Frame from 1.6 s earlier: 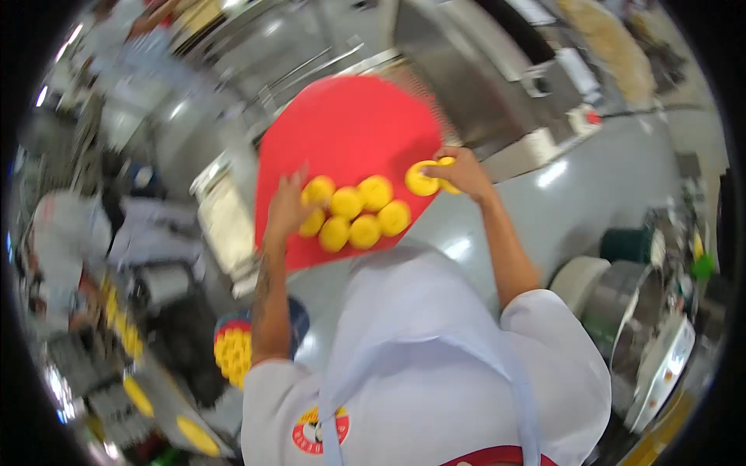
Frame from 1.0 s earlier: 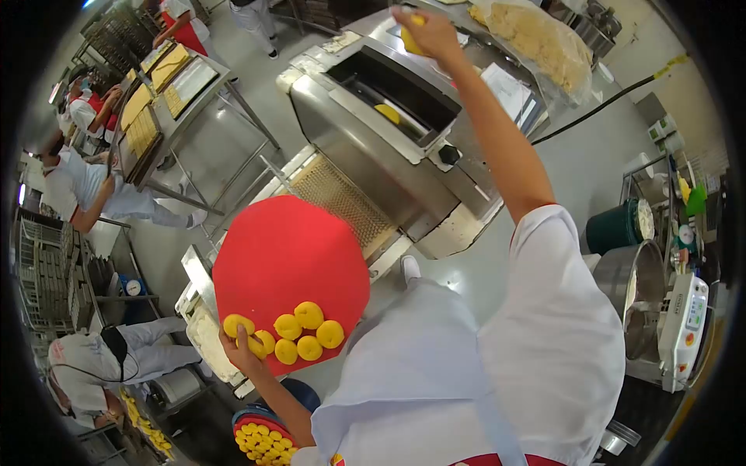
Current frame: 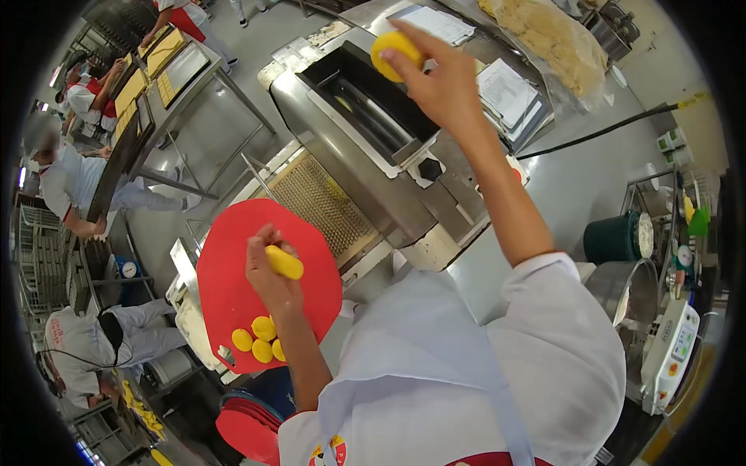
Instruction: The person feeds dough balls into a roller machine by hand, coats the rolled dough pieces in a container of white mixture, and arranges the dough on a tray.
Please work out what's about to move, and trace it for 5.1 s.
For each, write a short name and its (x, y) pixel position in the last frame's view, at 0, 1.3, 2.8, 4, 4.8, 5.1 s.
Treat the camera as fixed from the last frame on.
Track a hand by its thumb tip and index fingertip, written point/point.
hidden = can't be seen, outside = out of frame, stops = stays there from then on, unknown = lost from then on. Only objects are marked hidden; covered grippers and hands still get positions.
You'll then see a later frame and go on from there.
yellow dough ball: (284, 262) (330, 248) hidden hidden hidden hidden
yellow dough ball: (242, 339) (243, 347) (372, 144) hidden hidden hidden
yellow dough ball: (263, 327) (250, 335) (349, 97) hidden hidden hidden
yellow dough ball: (303, 339) (303, 339) (311, 269) (229, 351) (267, 346) (328, 265)
yellow dough ball: (263, 349) (263, 349) (263, 349) (263, 349) (246, 326) (321, 197)
yellow dough ball: (280, 348) (280, 348) hidden (283, 332) (340, 76) (355, 105)
left hand: (273, 246)/(265, 227) (262, 340)/(238, 330) (310, 230)/(291, 204) (217, 343)/(216, 337) (242, 329)/(240, 320) (279, 238)/(303, 213)
right hand: (383, 65)/(391, 37) (349, 230)/(345, 206) (350, 79)/(354, 67) (288, 331)/(274, 305) (343, 52)/(361, 48) (327, 209)/(313, 177)

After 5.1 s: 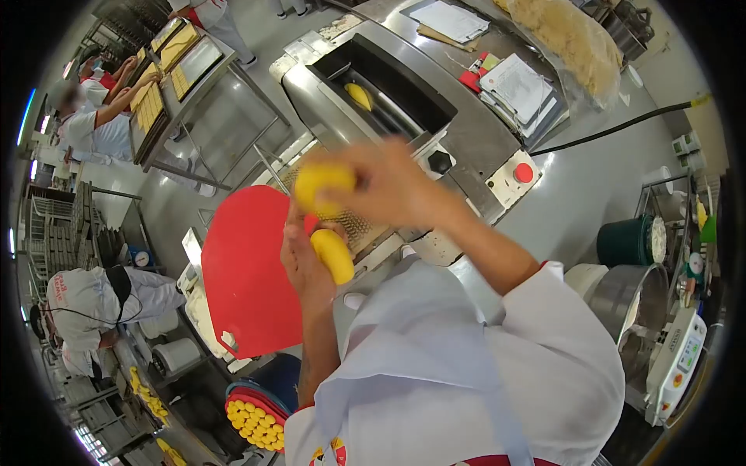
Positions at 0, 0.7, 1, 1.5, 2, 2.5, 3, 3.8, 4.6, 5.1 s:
red plastic tray: (263, 270) (263, 270) (267, 268) (243, 299) (278, 458) outside outside outside hidden hidden
yellow dough ball: (332, 255) (377, 13) (334, 105) hidden hidden hidden hidden hidden hidden hidden
yellow dough ball: (324, 186) (400, 129) hidden hidden hidden hidden hidden hidden hidden hidden
left hand: (283, 227)/(309, 203) (272, 250)/(261, 232) (263, 344)/(266, 341) (249, 349)/(242, 338) outside outside outside outside (225, 309)/(225, 311) (209, 304)/(207, 304)
right hand: (329, 198)/(317, 167) (367, 13)/outside (434, 56)/(418, 52) (344, 274)/(341, 263) (249, 399)/(244, 393) outside outside (323, 408)/(326, 405) (206, 343)/(210, 336) (214, 291)/(220, 280)

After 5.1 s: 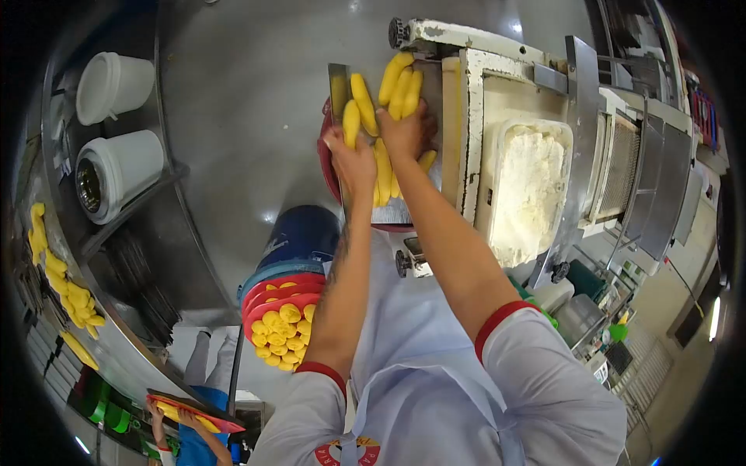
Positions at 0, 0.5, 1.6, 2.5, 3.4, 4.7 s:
bunch of yellow dough rolls: (353, 119) (368, 77) (295, 213) (526, 157) (78, 310) (78, 310)
bunch of yellow dough rolls: (404, 93) (442, 167) (376, 150) (593, 213) hidden hidden
left hand: (362, 135)/(342, 128) (383, 96)/(350, 80) (321, 219)/(311, 207) (577, 243)/(580, 230) (96, 376)/(85, 354) (577, 270)/(579, 219)
right hand: (390, 114)/(425, 104) (430, 194)/(452, 175) (380, 144)/(391, 124) (597, 244)/(606, 216) (112, 422)/(102, 372) (616, 250)/(622, 223)

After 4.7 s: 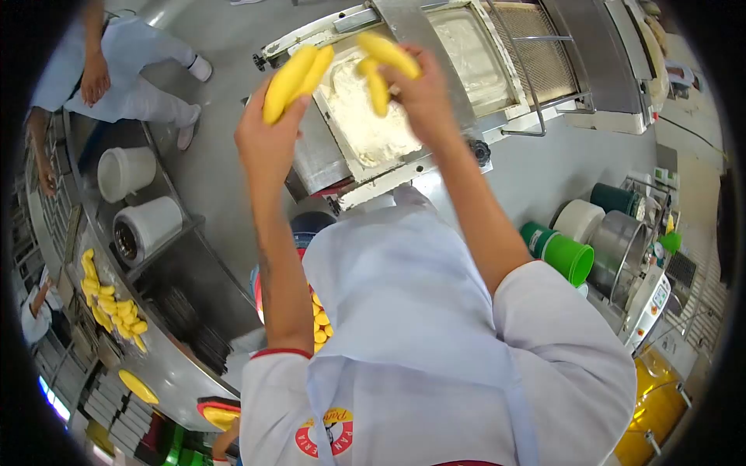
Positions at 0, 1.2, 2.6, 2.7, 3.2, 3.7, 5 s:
red plastic tray: (312, 317) (312, 317) (312, 298) (312, 298) (285, 298) (447, 137) (526, 82)
bunch of yellow dough rolls: (296, 79) (286, 299) hidden hidden hidden hidden hidden
bunch of yellow dough rolls: (385, 65) (337, 195) hidden hidden hidden hidden hidden
yellow dough ball: hidden hidden (284, 232) (284, 232) (284, 232) (284, 232) (604, 59)
left hand: (305, 106)/(279, 84) (282, 303)/(280, 292) (355, 348)/(362, 337) (354, 349)/(363, 338) (315, 376)/(310, 378) (239, 306)/(252, 292) (576, 41)/(575, 30)
right hand: (377, 73)/(388, 55) (329, 198)/(317, 183) (273, 259)/(274, 256) (272, 260)/(272, 257) (263, 232)/(259, 230) (578, 81)/(566, 71) (603, 59)/(600, 45)

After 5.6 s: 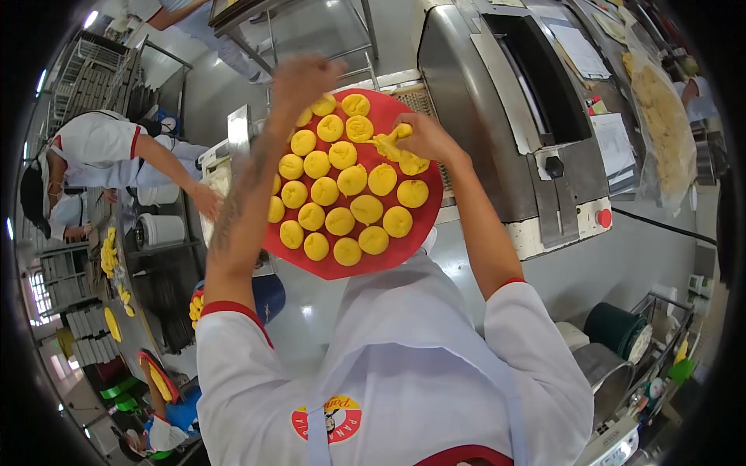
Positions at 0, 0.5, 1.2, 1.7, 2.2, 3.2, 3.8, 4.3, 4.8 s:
yellow dough ball: (396, 142) (417, 128) (607, 112) (555, 22) hidden hidden hidden hidden hidden
yellow dough ball: hidden hidden (313, 204) (348, 223) (601, 116) hidden hidden hidden hidden
yellow dough ball: hidden hidden (300, 237) (354, 261) (482, 203) (573, 181) (672, 100) (592, 118) hidden
yellow dough ball: hidden hidden hidden hidden hidden (284, 238) (292, 228) (532, 144) hidden
left hand: (335, 69)/(319, 68) (397, 147)/(391, 120) (283, 179)/(315, 186) (312, 214)/(347, 202) (442, 124)/(461, 114) (267, 213)/(289, 208) (278, 205)/(291, 198) (461, 105)/(482, 77) (350, 162)/(340, 156)
right hand: (401, 143)/(399, 129) (420, 131)/(415, 116) (646, 91)/(622, 88) (561, 17)/(573, 13) (600, 111)/(591, 88) (587, 169)/(573, 153) (670, 80)/(671, 68) (544, 142)/(542, 100) (505, 100)/(505, 89)

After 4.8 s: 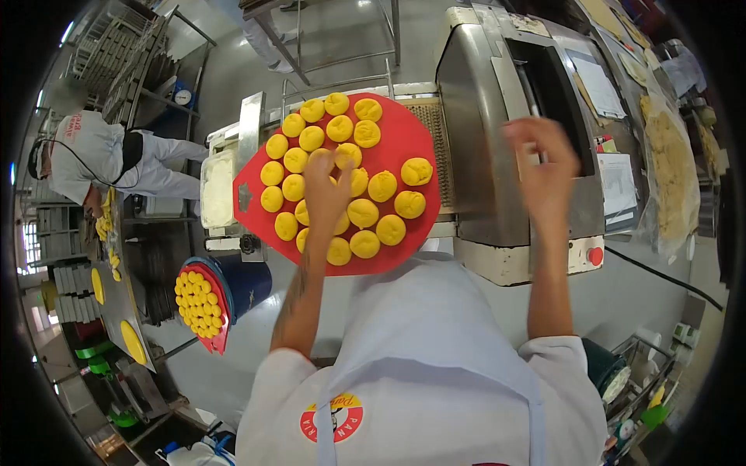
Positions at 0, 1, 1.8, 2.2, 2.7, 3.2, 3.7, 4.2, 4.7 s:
yellow dough ball: (346, 156) (456, 197) (571, 95) hidden hidden hidden hidden hidden hidden
yellow dough ball: (416, 171) (416, 171) (473, 153) (566, 127) hidden hidden hidden hidden hidden
yellow dough ball: hidden hidden (481, 203) (423, 181) (550, 229) (592, 55) hidden hidden hidden
yellow dough ball: hidden hidden hidden hidden (386, 188) (390, 199) (622, 128) hidden hidden
yellow dough ball: (409, 204) (409, 204) (409, 204) (409, 204) (409, 204) (409, 204) (409, 204) (433, 208) (504, 241)
left hand: (353, 165)/(343, 157) (401, 146)/(395, 131) (504, 167)/(500, 124) (419, 154)/(429, 150) (386, 194)/(387, 166) (387, 168)/(399, 176) (428, 207)/(432, 177) (374, 116)/(362, 111) (304, 92)/(300, 88)
right hand: (512, 127)/(514, 115) (488, 174)/(460, 174) (547, 145)/(551, 119) (594, 131)/(609, 114) (573, 226)/(564, 202) (596, 63)/(614, 56) (608, 125)/(618, 108) (447, 197)/(435, 183) (523, 229)/(516, 212)

